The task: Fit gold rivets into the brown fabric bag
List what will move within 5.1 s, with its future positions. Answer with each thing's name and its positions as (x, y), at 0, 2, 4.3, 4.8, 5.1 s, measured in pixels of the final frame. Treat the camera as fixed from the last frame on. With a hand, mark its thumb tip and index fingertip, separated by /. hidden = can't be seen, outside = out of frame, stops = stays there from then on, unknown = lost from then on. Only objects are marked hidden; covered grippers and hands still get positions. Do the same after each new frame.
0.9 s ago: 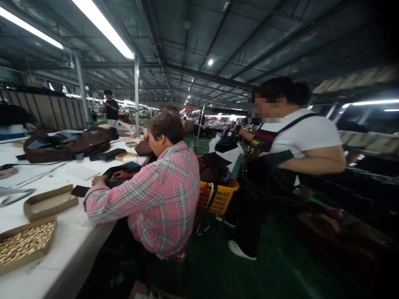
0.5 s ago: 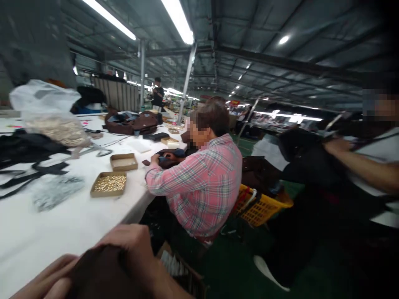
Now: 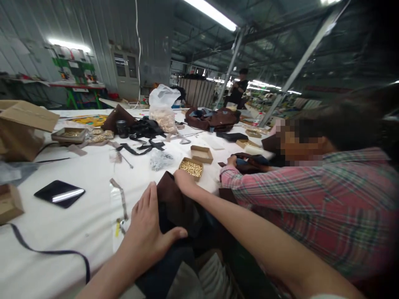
brown fabric bag with blue lining: (178, 224) (169, 222) (160, 210) (164, 220) (166, 218)
left hand: (180, 224)/(155, 183) (147, 191)/(148, 190) (168, 179)/(166, 176) (157, 185)/(154, 181) (159, 186)/(155, 183)
right hand: (172, 180)/(175, 180) (160, 202)/(153, 202) (164, 165)/(165, 171) (162, 193)/(161, 198) (161, 191)/(158, 191)

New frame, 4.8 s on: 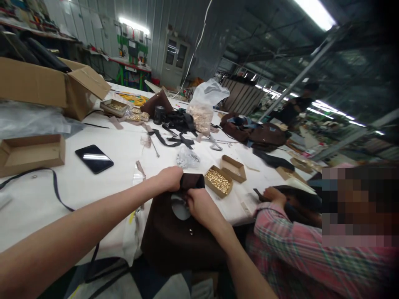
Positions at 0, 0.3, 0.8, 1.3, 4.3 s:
brown fabric bag with blue lining: (181, 228) (182, 227) (181, 227) (181, 226) (182, 258)
left hand: (181, 186)/(179, 181) (183, 188)/(179, 183) (179, 192)/(179, 187) (181, 188)/(182, 183) (152, 266)/(192, 234)
right hand: (187, 198)/(183, 203) (184, 194)/(182, 193) (186, 193)/(182, 194) (180, 193)/(181, 194) unknown

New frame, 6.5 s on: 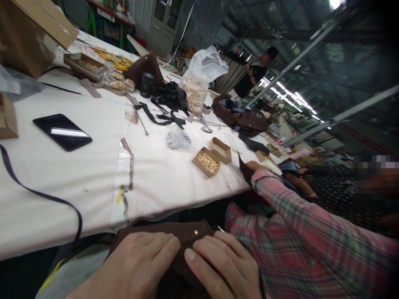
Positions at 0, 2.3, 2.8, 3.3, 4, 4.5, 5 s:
brown fabric bag with blue lining: (180, 257) (203, 259) (206, 262) (220, 273) (180, 230) (187, 208) (197, 197)
left hand: (157, 252)/(177, 267) (193, 298)/(212, 272) (201, 287)/(208, 278) (186, 257)/(214, 232) (163, 196)/(169, 198) (208, 153)/(207, 156) (214, 162)/(211, 159)

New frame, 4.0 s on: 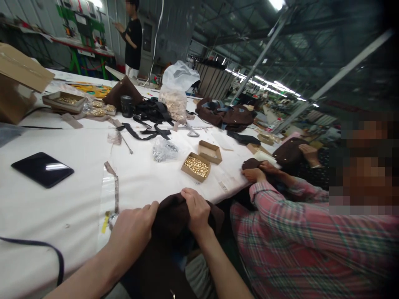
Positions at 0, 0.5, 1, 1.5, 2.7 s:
brown fabric bag with blue lining: (167, 249) (173, 222) (183, 208) (180, 213) (174, 252)
small gold rivet: hidden hidden hidden (211, 157) (191, 208)
left hand: (145, 215)/(154, 215) (186, 160)/(186, 163) (201, 166)/(198, 164) (209, 162)/(208, 163) (187, 210)/(195, 211)
right hand: (188, 198)/(183, 196) (188, 193)/(182, 194) (190, 192)/(184, 194) (191, 194)/(184, 195) (201, 216)/(194, 212)

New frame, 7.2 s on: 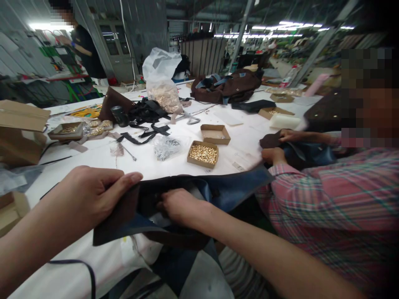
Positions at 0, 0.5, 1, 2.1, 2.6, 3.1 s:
brown fabric bag with blue lining: (178, 212) (181, 207) (175, 210) (166, 204) (164, 203) (164, 207)
left hand: (139, 180)/(116, 200) (141, 184)/(145, 170) (131, 186)/(143, 163) (124, 191)/(126, 193) (130, 188)/(133, 190) (142, 218)/(153, 213)
right hand: (166, 211)/(163, 211) (155, 194)/(155, 193) (159, 192)/(153, 191) (155, 201)/(143, 202) (155, 199)/(139, 195) (151, 209)/(152, 210)

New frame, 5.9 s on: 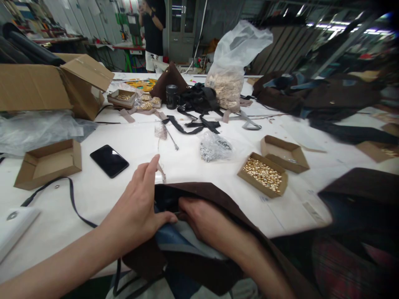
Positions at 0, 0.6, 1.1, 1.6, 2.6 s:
brown fabric bag with blue lining: (196, 233) (197, 238) (200, 238) (198, 239) (193, 243)
left hand: (169, 210)/(163, 164) (161, 217)/(158, 217) (155, 205)/(163, 200) (160, 209)/(167, 197) (153, 209)/(160, 209)
right hand: (184, 212)/(182, 213) (181, 215)/(172, 204) (190, 209)/(178, 202) (186, 212)/(174, 204) (181, 217)/(167, 209)

